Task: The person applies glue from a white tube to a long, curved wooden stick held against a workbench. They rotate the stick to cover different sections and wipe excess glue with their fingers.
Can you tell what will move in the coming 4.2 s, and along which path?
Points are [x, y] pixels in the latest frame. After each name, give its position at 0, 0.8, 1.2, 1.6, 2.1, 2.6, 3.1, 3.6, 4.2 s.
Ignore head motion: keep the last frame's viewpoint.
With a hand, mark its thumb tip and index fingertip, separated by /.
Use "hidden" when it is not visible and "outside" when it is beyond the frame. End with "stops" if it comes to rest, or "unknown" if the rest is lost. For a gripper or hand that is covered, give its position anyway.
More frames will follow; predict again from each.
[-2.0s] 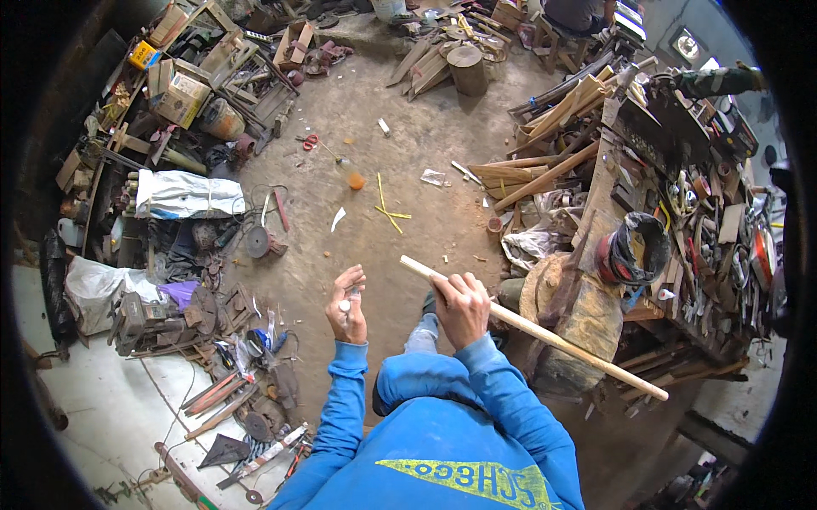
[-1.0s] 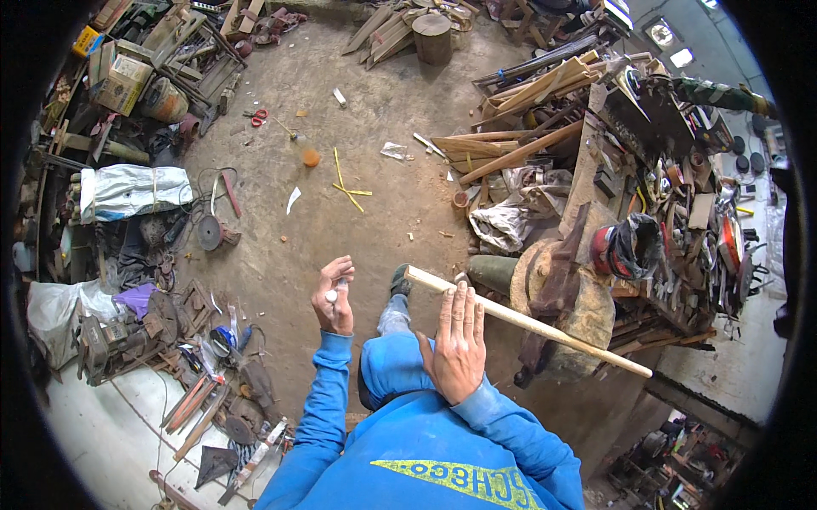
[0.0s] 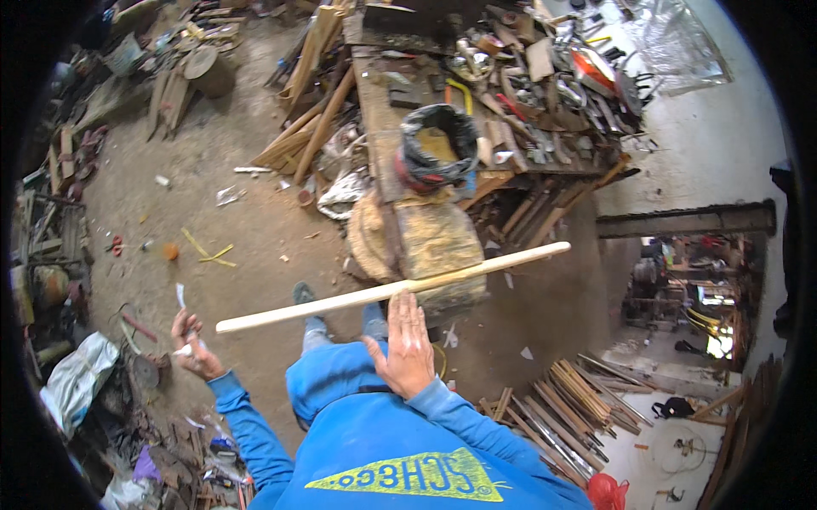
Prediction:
white glue bottle with nozzle: [185, 351] [189, 357] [194, 367] [164, 376] [310, 366] [301, 360] [291, 358] [301, 357] [348, 349]
left hand: [189, 332]/[181, 313] [190, 339]/[181, 322] [192, 350]/[184, 335] [168, 354]/[163, 336] [302, 367]/[314, 350] [285, 352]/[303, 347] [267, 356]/[283, 352] [269, 357]/[284, 352] [278, 352]/[293, 351]
right hand: [374, 336]/[405, 294] [557, 251]/[573, 244] [357, 334]/[369, 289] [234, 395]/[217, 368] [305, 384]/[314, 357] [296, 369]/[308, 354] [287, 368]/[300, 352] [295, 365]/[309, 351] [342, 354]/[357, 346]

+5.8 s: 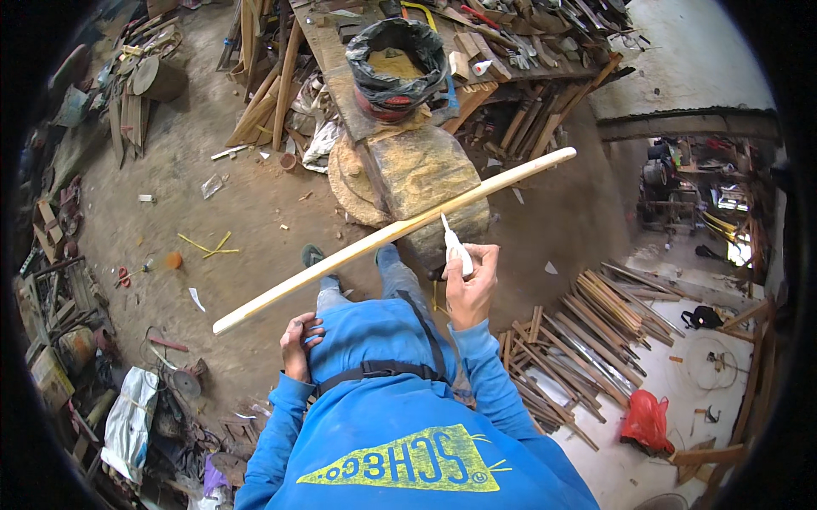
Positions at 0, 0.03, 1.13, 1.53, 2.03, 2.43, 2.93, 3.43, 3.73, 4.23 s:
white glue bottle with nozzle: [457, 252] [459, 250] [429, 276] [497, 234] [496, 230] [509, 224] [537, 210] [521, 218] [545, 204] [569, 191]
left hand: [296, 320]/[311, 314] [296, 320]/[311, 314] [295, 318]/[310, 314] [300, 314]/[313, 309] [303, 316]/[315, 311] [305, 315]/[318, 309] [314, 309]/[327, 305] [327, 304]/[338, 302] stops
right hand: [452, 255]/[464, 251] [456, 253]/[468, 249] [438, 274]/[447, 264] [498, 237]/[507, 230] [491, 236]/[503, 229] [507, 227]/[518, 221] [536, 212]/[545, 208] [520, 220]/[529, 214] [544, 208]/[552, 202] [567, 190]/[574, 190]

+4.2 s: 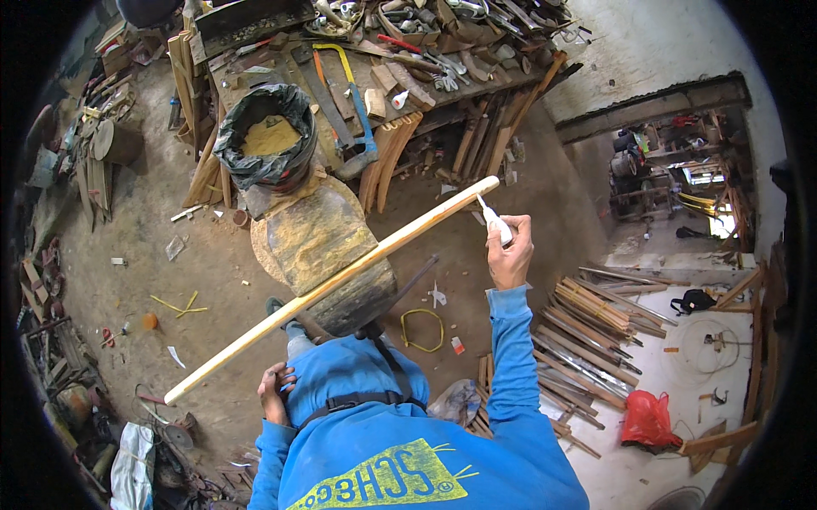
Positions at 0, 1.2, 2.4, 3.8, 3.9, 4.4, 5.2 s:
long curved wooden stick: [333, 283] [333, 283] [320, 269] [283, 270] [282, 264] [303, 264] [310, 282]
white glue bottle with nozzle: [497, 226] [324, 106] hidden hidden hidden hidden hidden
dark metal vise handle: [412, 282] hidden [321, 396] hidden hidden hidden [409, 289]
left hand: [268, 370]/[283, 364] [328, 435]/[335, 426] [293, 307]/[293, 307] [277, 324]/[275, 307] [278, 316]/[275, 301] [291, 301]/[288, 285] [228, 357]/[219, 342]
right hand: [493, 226]/[503, 222] [310, 124]/[330, 98] [351, 378]/[341, 387] [451, 202]/[447, 195] [449, 204]/[442, 194] [348, 325]/[347, 300] [394, 294]/[391, 277]

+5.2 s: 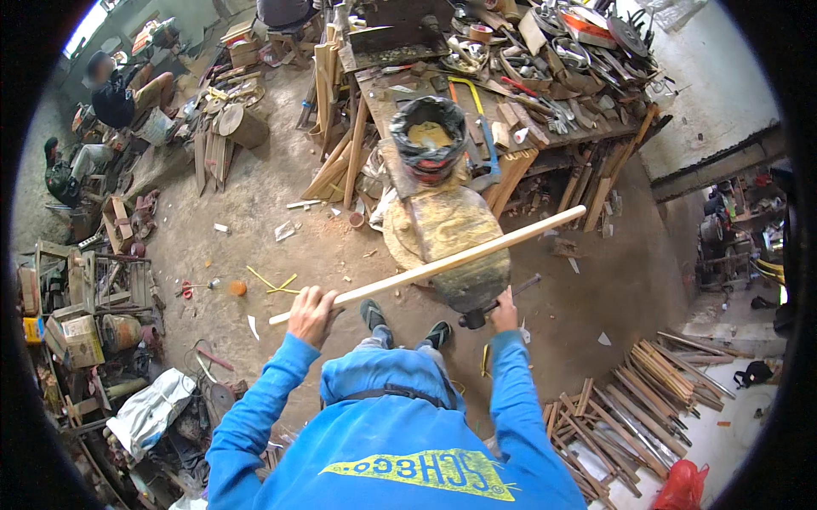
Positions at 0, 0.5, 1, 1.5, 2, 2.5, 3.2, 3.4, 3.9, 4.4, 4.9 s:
left hand: [337, 311]/[335, 294] [308, 374]/[302, 366] [370, 385]/[366, 380] [387, 294]/[376, 283] [411, 147]/[385, 138] [414, 154]/[385, 134] [390, 193]/[372, 178] [425, 330]/[433, 310] [363, 381]/[358, 374] [336, 346]/[335, 337] [332, 358]/[330, 350]
right hand: [493, 306]/[492, 290] [485, 145]/[479, 141] [417, 138]/[435, 143] [421, 139]/[426, 134] [417, 127]/[420, 118] [411, 132]/[419, 129] [427, 144]/[427, 137] [438, 152]/[432, 144] [429, 136]/[438, 138] [440, 134]/[434, 145] [421, 279]/[416, 273]

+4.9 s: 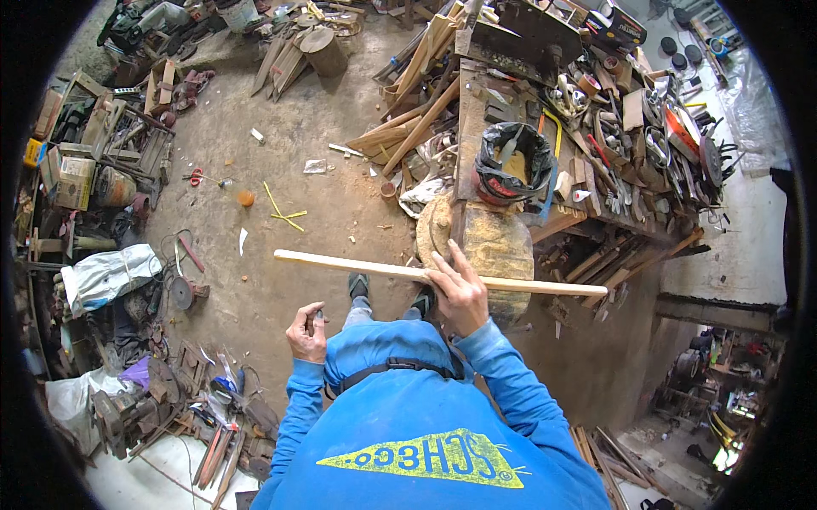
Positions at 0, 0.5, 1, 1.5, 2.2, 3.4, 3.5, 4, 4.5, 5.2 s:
left hand: [317, 314]/[319, 305] [309, 315]/[310, 305] [304, 317]/[303, 309] [334, 331]/[334, 325] [405, 295]/[418, 275] [309, 322]/[309, 315] [310, 326]/[311, 319] [325, 368]/[325, 361] [336, 335]/[336, 328] [339, 338]/[340, 333]
right hand: [442, 283]/[440, 275] [334, 269]/[326, 257] [325, 261]/[325, 256] [330, 297]/[311, 266] [518, 174]/[522, 161] [521, 292]/[526, 285] [529, 291]/[533, 284] [568, 291]/[572, 284] [510, 285]/[514, 285] [586, 291]/[590, 283]

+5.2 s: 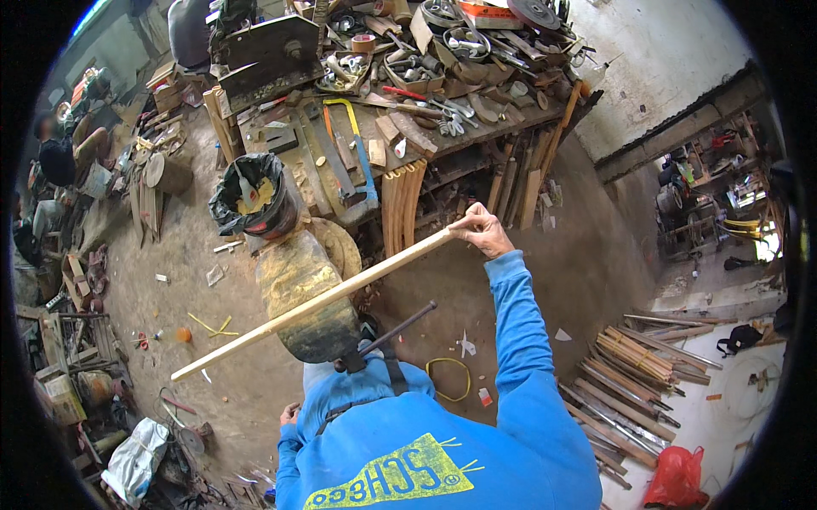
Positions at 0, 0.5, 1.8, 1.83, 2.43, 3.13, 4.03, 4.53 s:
white glue bottle with nozzle: [246, 189] [246, 189] [246, 189] [246, 189] [246, 189] hidden hidden [167, 174]
left hand: [298, 408]/[297, 403] [299, 410]/[299, 405] [183, 413]/[165, 405] [179, 410]/[160, 401] [358, 337]/[329, 293] [249, 426]/[250, 428] [253, 201]/[252, 165] [238, 188]/[219, 168]
right hand: [449, 239]/[448, 228] [422, 257]/[416, 241] [274, 352]/[246, 327] [270, 372]/[237, 342] [401, 177]/[396, 162] [262, 190]/[264, 177] [269, 194]/[270, 186] [179, 139]/[180, 130]

